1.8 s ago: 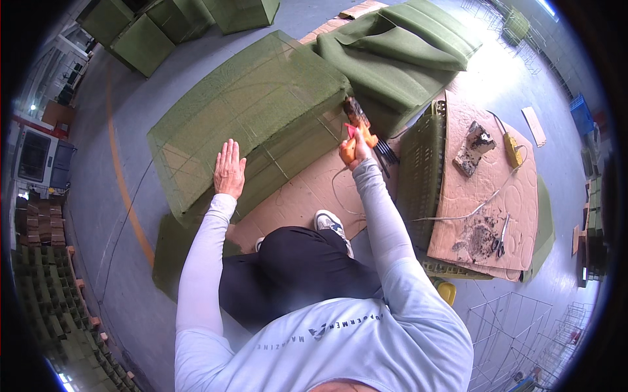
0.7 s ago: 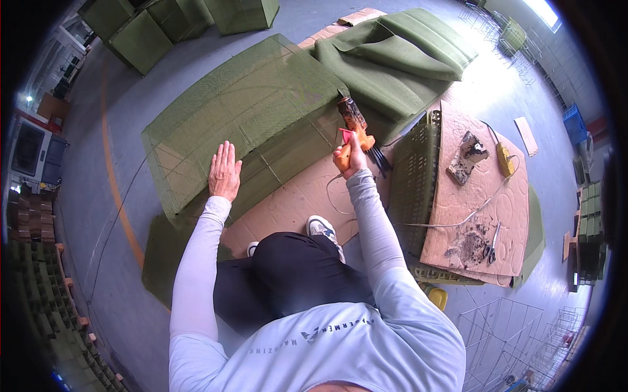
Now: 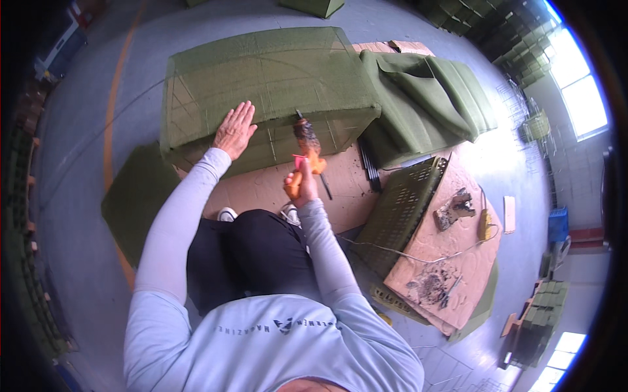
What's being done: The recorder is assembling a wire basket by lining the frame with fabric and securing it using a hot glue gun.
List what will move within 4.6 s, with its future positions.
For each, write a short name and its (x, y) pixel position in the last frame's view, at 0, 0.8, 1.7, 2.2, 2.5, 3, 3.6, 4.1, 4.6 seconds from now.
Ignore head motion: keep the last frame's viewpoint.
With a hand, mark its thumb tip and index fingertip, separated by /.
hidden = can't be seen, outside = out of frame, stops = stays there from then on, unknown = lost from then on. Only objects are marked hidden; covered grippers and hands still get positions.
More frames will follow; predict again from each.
orange hot glue gun: (309, 151) (369, 160) (456, 231) (454, 223) (458, 220) hidden hidden (453, 227) (453, 227)
left hand: (253, 127)/(251, 105) (152, 153)/(138, 145) (185, 137)/(173, 124) (192, 140)/(180, 125) (195, 136)/(179, 124) (208, 134)/(189, 125) (225, 188)/(209, 174) (215, 156)/(194, 138) (210, 140)/(197, 117)
right hand: (308, 159)/(296, 167) (378, 168)/(366, 169) (456, 235)/(444, 229) (455, 224)/(444, 230) (457, 215)/(459, 227) (282, 112)/(281, 87) (190, 158)/(179, 128) (297, 109)/(310, 90) (282, 137)/(291, 104)

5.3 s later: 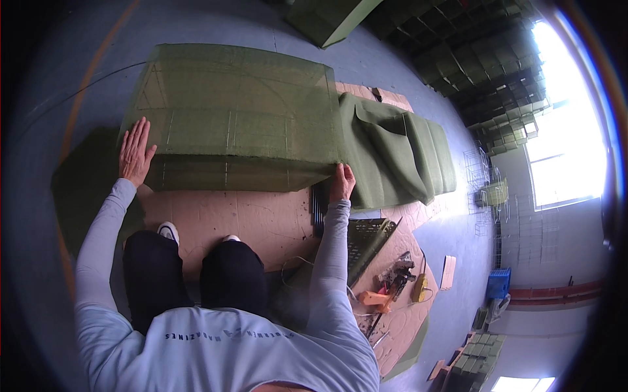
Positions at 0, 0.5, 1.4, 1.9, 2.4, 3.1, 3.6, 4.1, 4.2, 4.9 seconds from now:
wire basket covered in green fabric: (238, 120) (206, 104) (205, 90) (250, 99) (236, 84) (212, 100) (222, 109) (218, 98) (222, 101) (223, 102)
left hand: (154, 145)/(147, 121) (99, 137)/(95, 133) (115, 167)/(124, 161) (187, 198)/(195, 204) (192, 178)/(202, 183) (150, 153)/(161, 151) (145, 198)/(151, 160) (175, 206)/(168, 188) (178, 203)/(170, 189) (188, 185)/(179, 175)
right hand: (339, 165)/(338, 161) (287, 126)/(295, 129) outside (167, 50)/(190, 41) (170, 126)/(192, 115) (181, 216)/(192, 209) (180, 236)/(185, 228) (190, 205)/(189, 185) (199, 192)/(201, 177) (213, 165)/(216, 160)

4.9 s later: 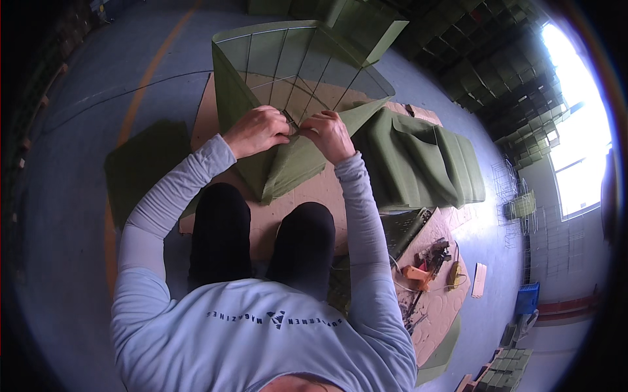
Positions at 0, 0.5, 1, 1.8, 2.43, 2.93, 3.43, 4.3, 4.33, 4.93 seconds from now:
wire basket covered in green fabric: (294, 103) (294, 122) (306, 105) (306, 98) (297, 100) (299, 101) (303, 108) (299, 117) (300, 118) (323, 113)
left hand: (286, 142)/(280, 134) (290, 140)/(287, 129) (294, 136)/(287, 132) (302, 145)/(296, 138) (292, 170)/(287, 159) (309, 146)/(303, 136) (303, 160)/(295, 151) (325, 147)/(319, 125) (325, 152)/(320, 129) (306, 105)/(314, 91)
right hand: (303, 133)/(306, 130) (317, 134)/(319, 117) (309, 134)/(314, 124) (305, 143)/(309, 136) (303, 165)/(310, 157) (318, 141)/(323, 132) (363, 141)/(363, 137) (344, 114)/(352, 115) (346, 117)/(354, 116) (309, 191)/(306, 197)

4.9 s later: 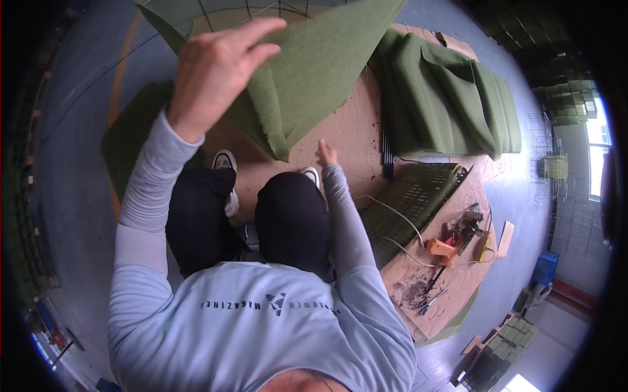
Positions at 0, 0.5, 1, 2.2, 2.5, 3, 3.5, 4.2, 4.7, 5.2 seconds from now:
wire basket covered in green fabric: (285, 59) (242, 51) (234, 37) (226, 28) (234, 27) (245, 23) (249, 39) (246, 58) (251, 76) (245, 67)
left hand: (255, 53)/(263, 30) outside outside outside outside outside outside/(151, 3) (156, 4)/(151, 3) (245, 81)/(236, 79) (235, 70)/(222, 69)
right hand: (309, 138)/(308, 145) (279, 138)/(266, 141) (287, 128)/(278, 140) (288, 133)/(272, 134) (312, 154)/(293, 151) (283, 142)/(274, 142) (285, 141)/(270, 141) (283, 153)/(272, 153) (279, 157)/(272, 156) (270, 152)/(267, 151)

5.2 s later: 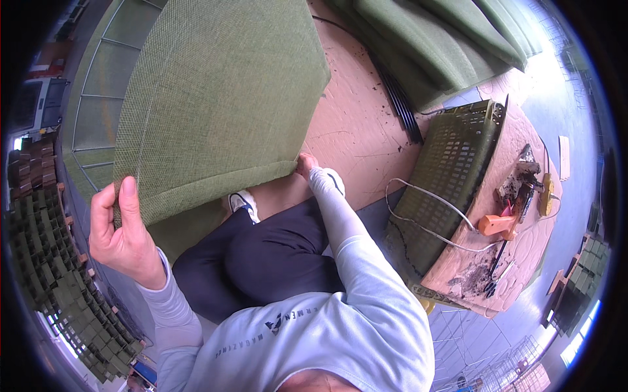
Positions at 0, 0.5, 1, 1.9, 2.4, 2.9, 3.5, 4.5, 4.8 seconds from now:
orange hot glue gun: (511, 214) (511, 214) (519, 205) (526, 197) (544, 215) (564, 175) (570, 171) (29, 235) (79, 262)
wire basket covered in green fabric: (201, 103) (211, 85) (154, 103) (116, 164) (129, 189) (214, 71) (236, 55) (215, 70) (207, 72)
left hand: (131, 179)/(122, 186) (163, 190)/(153, 196) (221, 186)/(211, 190) (264, 279)/(228, 286) (161, 243)/(153, 262) (91, 117)/(88, 133) (102, 102)/(103, 94) (107, 124)/(101, 114) (99, 135)/(94, 122)
right hand: (298, 153)/(294, 153) (300, 153)/(296, 157) (351, 114)/(351, 115) (502, 178)/(502, 191) (535, 215)/(536, 204) (556, 169)/(558, 144) (553, 184)/(547, 133) (60, 252)/(154, 97) (124, 262)/(168, 172)

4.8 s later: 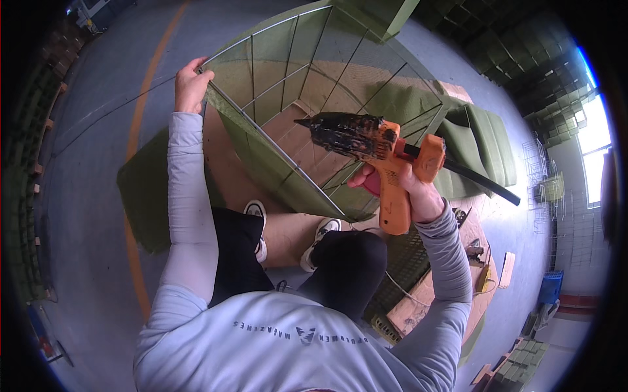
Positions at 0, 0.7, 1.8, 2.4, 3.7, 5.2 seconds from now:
orange hot glue gun: (381, 152) (384, 205) (376, 213) (365, 212) (373, 198) (389, 223)
wire basket covered in green fabric: (319, 108) (337, 143) (336, 150) (342, 146) (336, 142) (338, 153)
left hand: (209, 74)/(207, 60) (225, 96)/(220, 73) (230, 99)/(229, 75) (222, 101)/(221, 76) (234, 101)/(232, 78) (235, 99)/(233, 76)
right hand: (408, 169)/(365, 154) (406, 231)/(370, 214) (396, 233)/(363, 222) (374, 229)/(352, 217) (389, 215)/(361, 210) (409, 242)/(380, 229)

